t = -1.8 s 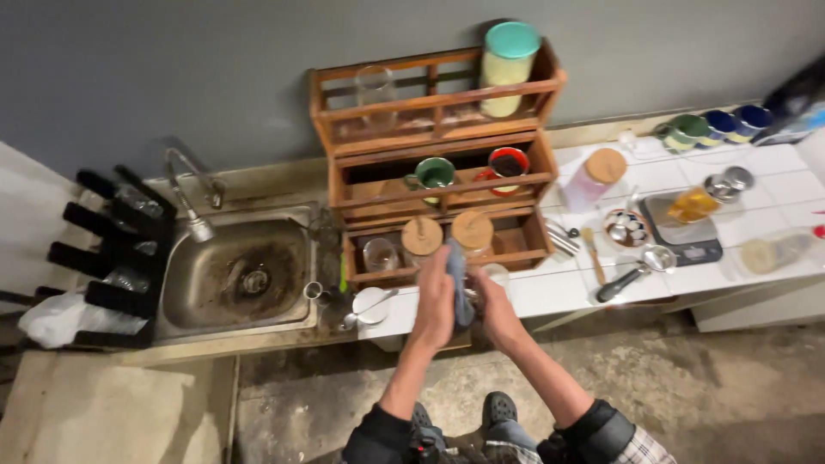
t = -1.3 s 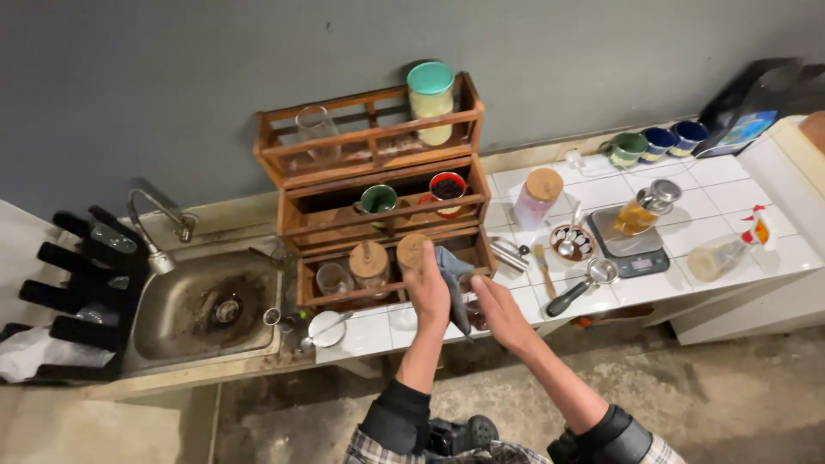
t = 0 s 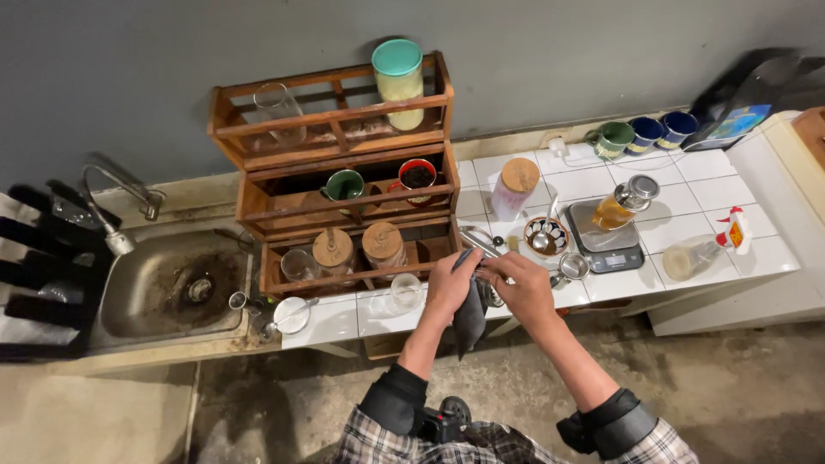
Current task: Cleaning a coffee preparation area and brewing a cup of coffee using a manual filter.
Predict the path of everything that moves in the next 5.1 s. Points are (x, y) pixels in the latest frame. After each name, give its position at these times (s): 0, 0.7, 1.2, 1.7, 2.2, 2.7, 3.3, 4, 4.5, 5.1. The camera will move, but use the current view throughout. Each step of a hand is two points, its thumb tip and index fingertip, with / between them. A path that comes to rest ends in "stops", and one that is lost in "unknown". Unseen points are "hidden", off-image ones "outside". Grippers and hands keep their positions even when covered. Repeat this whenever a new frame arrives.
blue-grey cloth: (469, 309) (453, 330) (473, 252) (444, 281) (392, 296) (373, 297) (374, 298) (370, 306) (306, 325) (227, 312)
small glass cup with handle: (490, 289) (467, 304) (461, 294) (456, 284) (447, 302) (431, 294) (428, 287) (421, 276) stops
left hand: (480, 252)/(481, 265) (458, 270)/(460, 283) (477, 270)/(471, 244) (449, 250)/(451, 254) (407, 288)/(395, 295) (388, 291)/(373, 297) (381, 292)/(368, 293) (371, 284)/(362, 292) (303, 304)/(300, 318) (227, 317)/(223, 302)
right hand: (483, 276)/(488, 264) (472, 294)/(471, 288) (477, 273)/(471, 261) (462, 286)/(462, 296) (458, 306)/(464, 318) (439, 295)/(452, 303) (434, 289)/(444, 297) (439, 286)/(447, 302) (386, 293)/(390, 306) (279, 290)/(291, 303)

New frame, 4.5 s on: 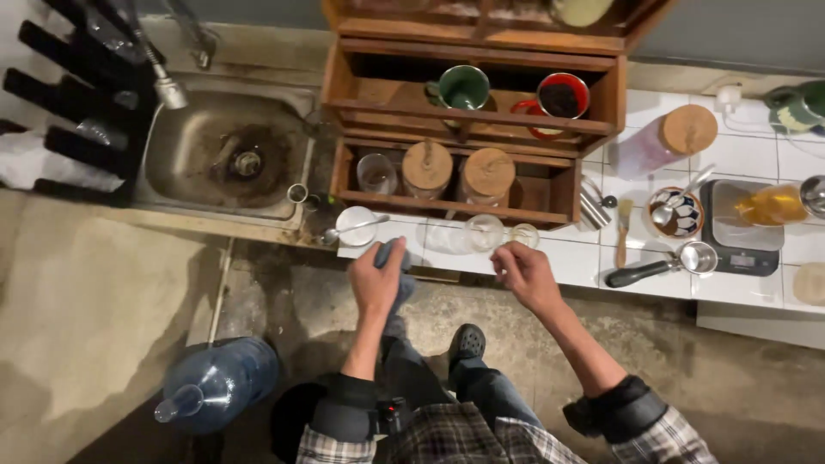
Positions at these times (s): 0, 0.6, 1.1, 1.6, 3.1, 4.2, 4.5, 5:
blue-grey cloth: (398, 268) (300, 215) (260, 237) (289, 204) (571, 354) (621, 311) (624, 283) (591, 255)
steel jigger: (299, 195) (299, 195) (291, 187) (304, 195) hidden (680, 248) (703, 248) (662, 267)
left hand: (401, 244)/(391, 257) (300, 221)/(297, 203) (302, 201)/(297, 194) (299, 198)/(295, 185) (642, 334)/(623, 309) (632, 245)/(628, 251) (613, 231)/(618, 225) (592, 216)/(596, 208)
right hand: (498, 254)/(497, 268) (377, 220)/(385, 237) (416, 212)/(422, 229) (412, 216)/(417, 196) (663, 276)/(668, 284) (655, 255)/(669, 236) (712, 240)/(743, 200) (652, 267)/(641, 230)

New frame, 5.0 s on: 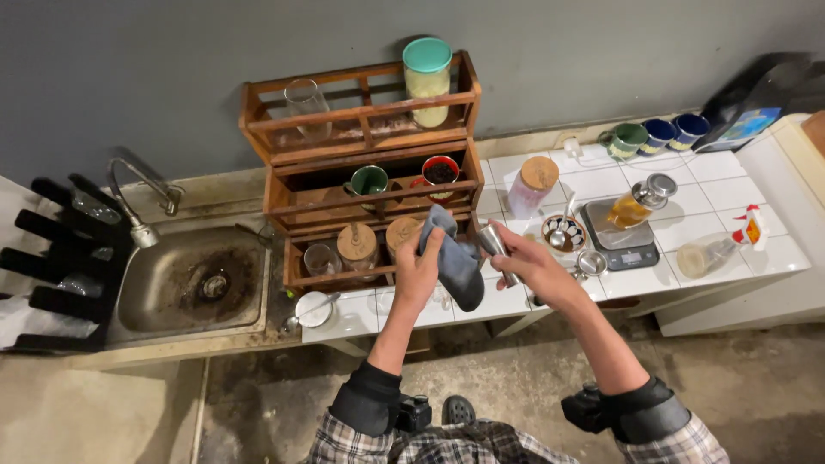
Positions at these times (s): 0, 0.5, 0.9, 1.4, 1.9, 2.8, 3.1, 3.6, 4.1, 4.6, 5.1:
blue-grey cloth: (454, 260) (481, 245) (476, 281) (451, 323) (472, 304) (410, 330) (416, 323) (399, 317) (394, 318) (394, 314) (387, 317)
steel jigger: (499, 254) (497, 265) hidden hidden hidden (512, 280) (495, 292) (447, 309) (427, 293) stops
left hand: (441, 232)/(447, 228) (475, 238)/(463, 215) (492, 299)/(484, 269) (485, 315)/(484, 302) (497, 282)/(476, 276) (425, 302)/(416, 282) (423, 315)/(418, 291) (400, 322)/(394, 310) (393, 325)/(391, 308) (394, 321)/(392, 302) (391, 321)/(388, 291)
right hand: (494, 257)/(484, 236) (482, 277)/(481, 259) (496, 243)/(500, 251) (483, 262)/(492, 274) (492, 243)/(498, 260) (512, 285)/(500, 284) (487, 301)/(484, 294) (433, 312)/(439, 304) (418, 299)/(421, 293) (438, 308)/(442, 307) (459, 291)/(464, 290)

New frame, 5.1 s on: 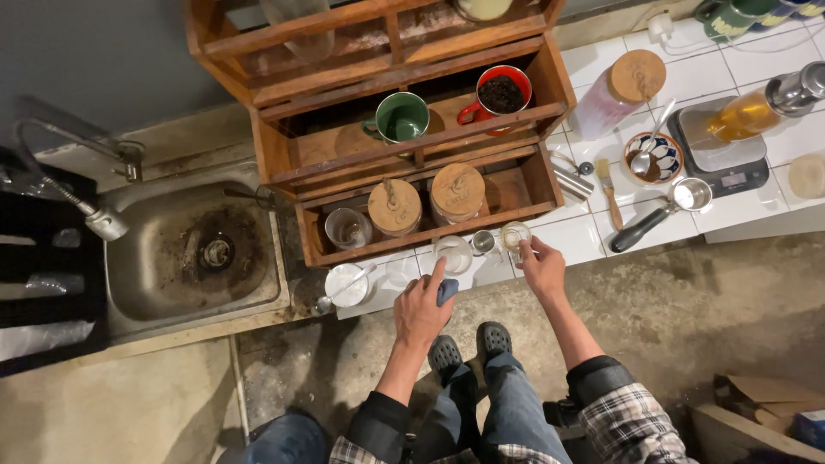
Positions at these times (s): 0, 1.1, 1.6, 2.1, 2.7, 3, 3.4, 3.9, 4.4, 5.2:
blue-grey cloth: (446, 291) (578, 256) (592, 212) (585, 228) stops
round steel filter lid: (813, 80) (813, 80) (813, 80) (813, 80) outside (822, 85) (783, 56) (656, 71) (708, 62) (755, 53)
clear spray bottle with red nozzle: (808, 175) (808, 175) (808, 175) (808, 175) (808, 175) (808, 175) (808, 175) (808, 175) (808, 175) outside
left hand: (451, 295)/(445, 261) (578, 279)/(576, 248) (591, 226)/(594, 199) (690, 183)/(679, 168) outside outside outside/(820, 24) (683, 81)/(665, 55) (734, 72)/(712, 45) outside
right hand: (523, 242)/(525, 237) (629, 245)/(613, 253) (757, 206)/(743, 227) outside/(812, 175) (812, 121)/outside (807, 120)/outside (809, 112)/outside (802, 126)/outside outside/(824, 165) outside

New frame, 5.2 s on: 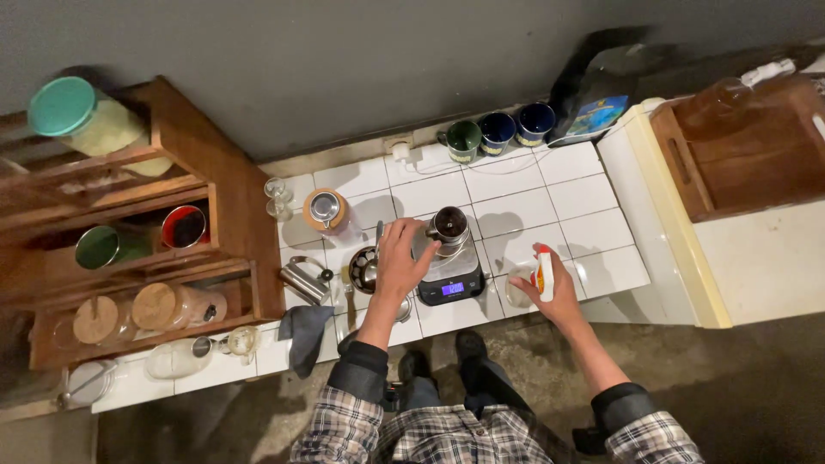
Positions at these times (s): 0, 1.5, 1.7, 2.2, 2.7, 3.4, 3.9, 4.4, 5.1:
clear spray bottle with red nozzle: (531, 280) (536, 230) (536, 230) (536, 230) (536, 230) (536, 230) (536, 230) (536, 230) (533, 213)
steel electric kettle: outside outside outside outside outside outside outside (739, 312) (646, 299)
left hand: (437, 243)/(424, 225) (431, 253)/(426, 255) (462, 266)/(453, 274) (637, 328)/(637, 308) outside outside (809, 295)/(810, 275) (667, 286)/(667, 267) (555, 233)/(566, 213)
right hand: (513, 281)/(539, 246) (552, 252)/(558, 239) (571, 264)/(565, 273) (716, 338)/(706, 334) outside outside outside outside (747, 321)/(717, 342)

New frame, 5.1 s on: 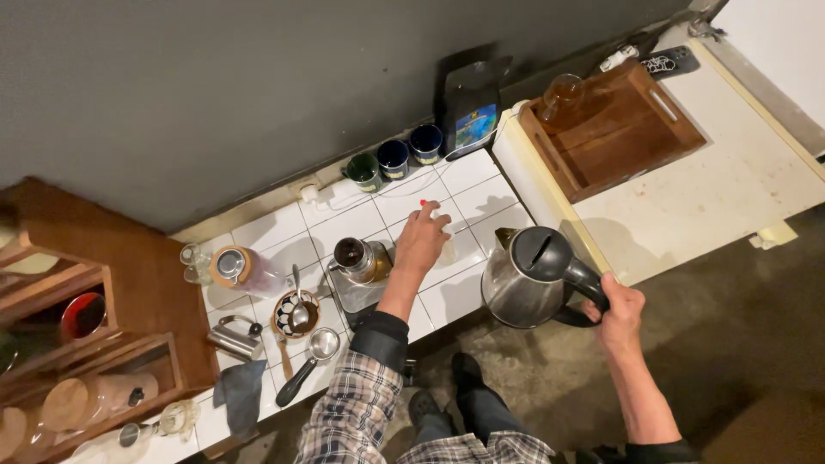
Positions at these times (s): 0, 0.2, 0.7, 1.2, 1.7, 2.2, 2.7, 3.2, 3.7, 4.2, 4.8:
clear spray bottle with red nozzle: (431, 226) (441, 228) (426, 204) (418, 194) stops
steel electric kettle: (531, 277) (528, 260) (528, 232) (507, 241) (450, 246) (416, 244) (403, 240) (398, 238) stops
left hand: (444, 239)/(447, 219) (447, 223)/(445, 208) (435, 184)/(425, 178) (427, 178)/(407, 160) (341, 221)/(333, 218) (332, 258)/(327, 253) stops
right hand: (608, 273)/(594, 299) (600, 257)/(589, 285) (587, 221)/(582, 250) (563, 225)/(564, 254) (508, 222)/(511, 249) (458, 222)/(461, 235) (431, 214)/(446, 234) (416, 210)/(430, 225) (406, 210)/(425, 227) (410, 212)/(431, 231) (411, 207)/(429, 222)

